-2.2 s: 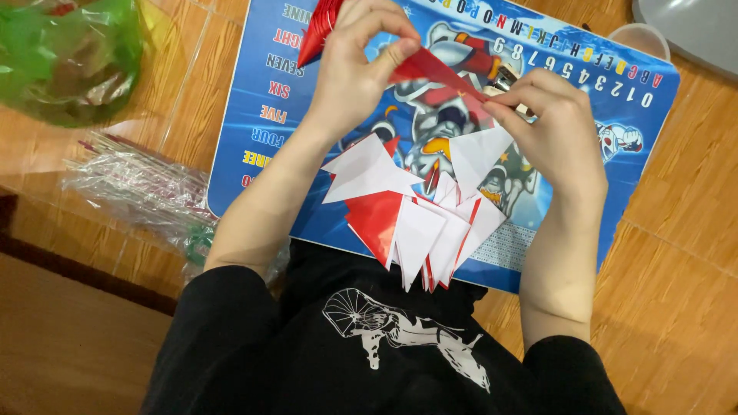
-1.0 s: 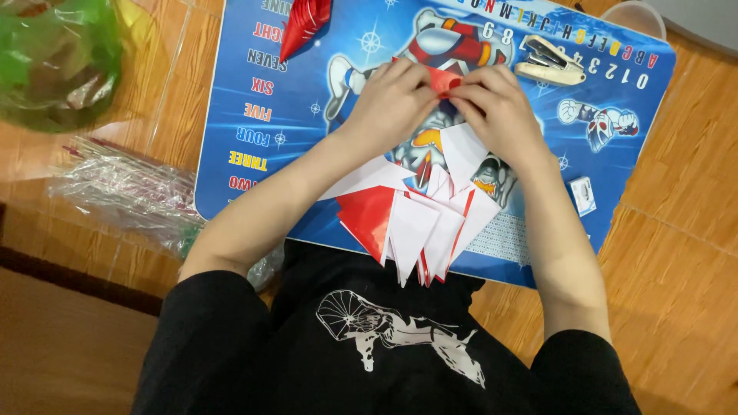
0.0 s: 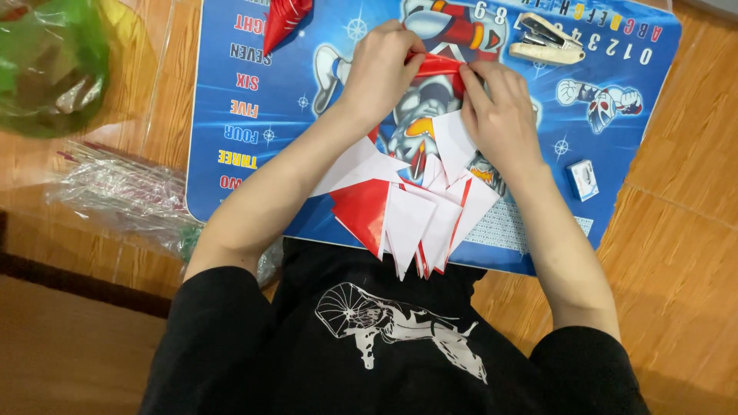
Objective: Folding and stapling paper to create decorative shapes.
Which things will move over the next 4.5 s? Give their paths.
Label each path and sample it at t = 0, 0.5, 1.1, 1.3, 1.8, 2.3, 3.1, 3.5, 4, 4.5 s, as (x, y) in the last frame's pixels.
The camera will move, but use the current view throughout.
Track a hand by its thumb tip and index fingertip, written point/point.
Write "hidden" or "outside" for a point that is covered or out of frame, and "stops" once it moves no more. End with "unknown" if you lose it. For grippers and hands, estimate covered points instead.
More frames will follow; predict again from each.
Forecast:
red folded paper petal: (439, 67) (438, 67) (440, 68) (431, 65) (421, 60) (418, 59) (421, 63) (437, 66) (447, 41) (498, 3)
left hand: (418, 55)/(418, 51) (416, 53)/(416, 49) (421, 61)/(426, 51) (431, 92)/(430, 78) (432, 108)/(440, 69) (402, 105)/(407, 73) (382, 114)/(402, 77) (416, 83)/(419, 32) (435, 65)/(434, 49) (481, 49)/(494, 28)
right hand: (467, 95)/(464, 70) (476, 101)/(464, 67) (481, 102)/(464, 69) (485, 101)/(466, 70) (506, 99)/(485, 73) (461, 109)/(443, 63) (494, 116)/(476, 87) (487, 94)/(478, 75) (454, 70)/(464, 41) (510, 36)/(522, 2)

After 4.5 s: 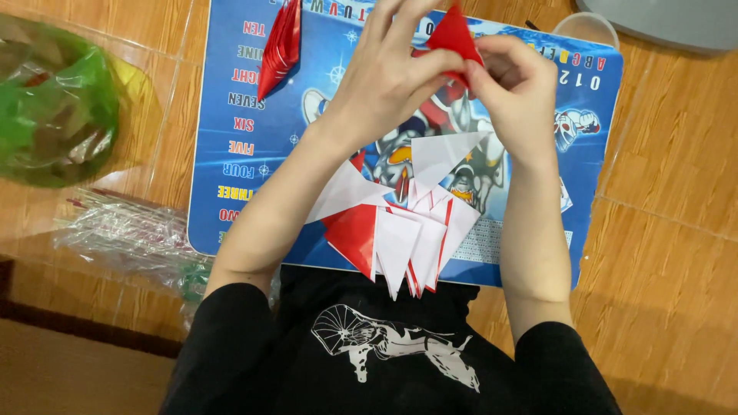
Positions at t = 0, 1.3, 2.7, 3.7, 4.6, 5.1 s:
red folded paper petal: (453, 40) (469, 20) (458, 40) (486, 75) (468, 72) (487, 59)
left hand: (444, 79)/(451, 60) (457, 27)/(464, 8) (446, 33)/(457, 13) (465, 76)/(483, 54) (463, 48)/(468, 33) (472, 52)/(484, 18)
right hand: (469, 66)/(475, 38) (451, 71)/(466, 48) (449, 73)/(455, 60) (500, 58)/(487, 58) (502, 51)/(486, 60) (497, 54)/(484, 48)

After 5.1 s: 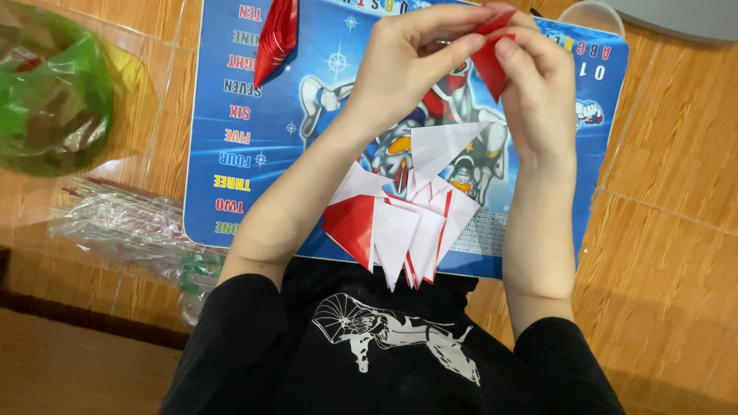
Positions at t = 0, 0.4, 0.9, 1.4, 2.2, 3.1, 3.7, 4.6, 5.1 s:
red folded paper petal: (491, 52) (495, 61) (488, 54) (487, 73) (511, 37) (485, 67) (478, 61) (521, 93) (529, 101)
left hand: (476, 44)/(488, 10) (475, 50)/(489, 23) (474, 46)/(490, 21) (474, 60)/(492, 37) (492, 50)/(495, 26) (478, 41)/(485, 31) (464, 28)/(474, 28) (482, 46)/(493, 39) (486, 56)/(498, 49)
right hand: (501, 47)/(487, 41) (498, 49)/(484, 47) (498, 50)/(485, 49) (502, 56)/(486, 61) (525, 35)/(508, 38) (506, 46)/(493, 46) (519, 41)/(506, 39) (486, 58)/(512, 54) (493, 62)/(520, 65)

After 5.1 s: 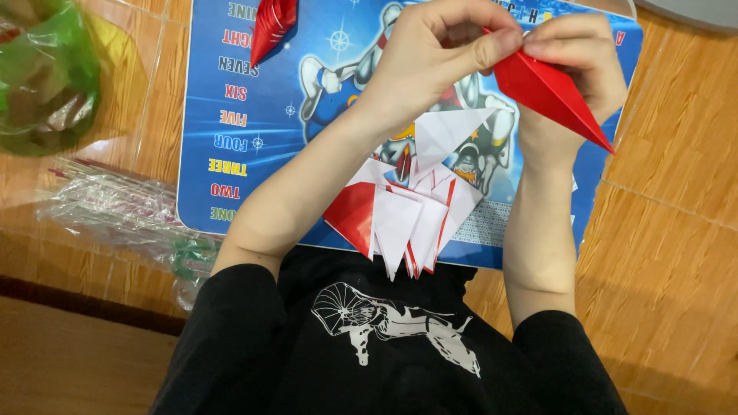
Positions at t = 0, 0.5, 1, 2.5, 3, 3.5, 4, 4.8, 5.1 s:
red folded paper petal: (547, 90) (505, 83) (473, 42) (528, 50) (518, 27) (517, 15) (515, 4) (542, 9) (521, 23)
cream stapler: (520, 50) (520, 50) (520, 50) (532, 76) (530, 52) (500, 43) (470, 81) stops
left hand: (504, 39)/(516, 32) (495, 21)/(512, 7) outside (512, 68)/(524, 26) (510, 66)/(513, 17) outside unknown
right hand: (510, 46)/(538, 50) (504, 52)/(517, 62) (538, 55)/(576, 2) (510, 91)/(533, 48) (503, 64)/(535, 32) (480, 64)/(506, 21) (547, 13)/(541, 18) (497, 33)/(511, 17) (476, 57)/(485, 43)

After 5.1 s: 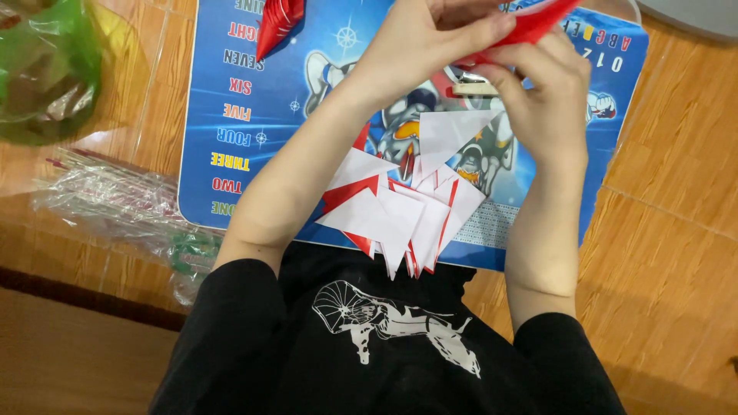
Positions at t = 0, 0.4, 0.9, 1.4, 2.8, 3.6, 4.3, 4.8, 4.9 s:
red folded paper petal: (530, 25) (484, 30) (501, 32) (331, 15) hidden hidden hidden hidden hidden
stack of red folded petals: (280, 22) (280, 22) (292, 22) (302, 22) hidden (296, 21) stops
red and white paper triangle: (357, 166) (357, 166) (357, 166) (357, 166) (334, 133) (361, 137) (342, 107) (406, 40) (445, 14)
red and white paper triangle: (370, 218) (370, 218) (370, 218) (370, 218) (370, 218) (370, 218) (383, 212) (412, 77) (452, 64)
left hand: (499, 27)/(512, 2) (483, 8)/(486, 11) unknown
right hand: (485, 58)/(495, 44) (459, 82)/(471, 70) (460, 78)/(476, 67) (353, 25)/(348, 14) (374, 155)/(371, 125) (425, 170)/(423, 151) (378, 198)/(384, 180) (478, 54)/(459, 46) (480, 51)/(478, 50)

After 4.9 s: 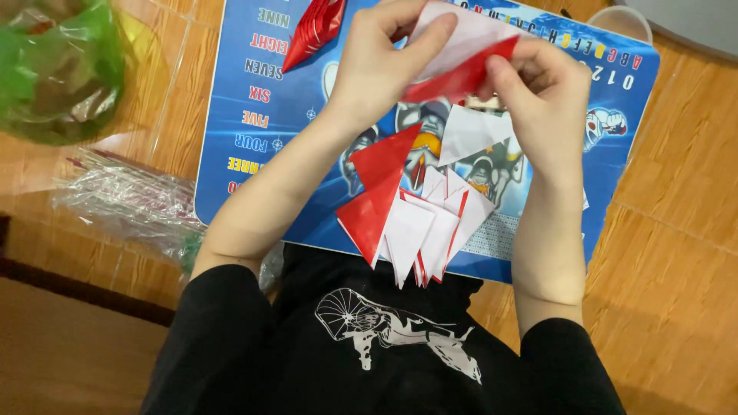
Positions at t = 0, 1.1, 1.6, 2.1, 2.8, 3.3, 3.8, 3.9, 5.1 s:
red and white paper triangle: (455, 35) (561, 47) (456, 72) (471, 36) (475, 33) (475, 45) (477, 26) (473, 46) (482, 33)
red and white paper triangle: (464, 76) (500, 47) (503, 55) (568, 38) (529, 39) (521, 33) (536, 35) (513, 24) (552, 28)
left hand: (446, 24)/(448, 16) (476, 28)/(497, 14) (482, 40)/(498, 11) (457, 17)/(464, 8) (453, 14)/(455, 24) (450, 13)/(459, 19) (448, 10)/(453, 12) (464, 19)/(477, 13) (444, 8)/(450, 7)
right hand: (492, 63)/(490, 62) (612, 29)/outside (554, 30)/(570, 12) (634, 21)/outside (591, 28)/(590, 33) (568, 40)/(578, 32) (536, 41)/(545, 28) (496, 49)/(502, 35) (602, 28)/(594, 19)

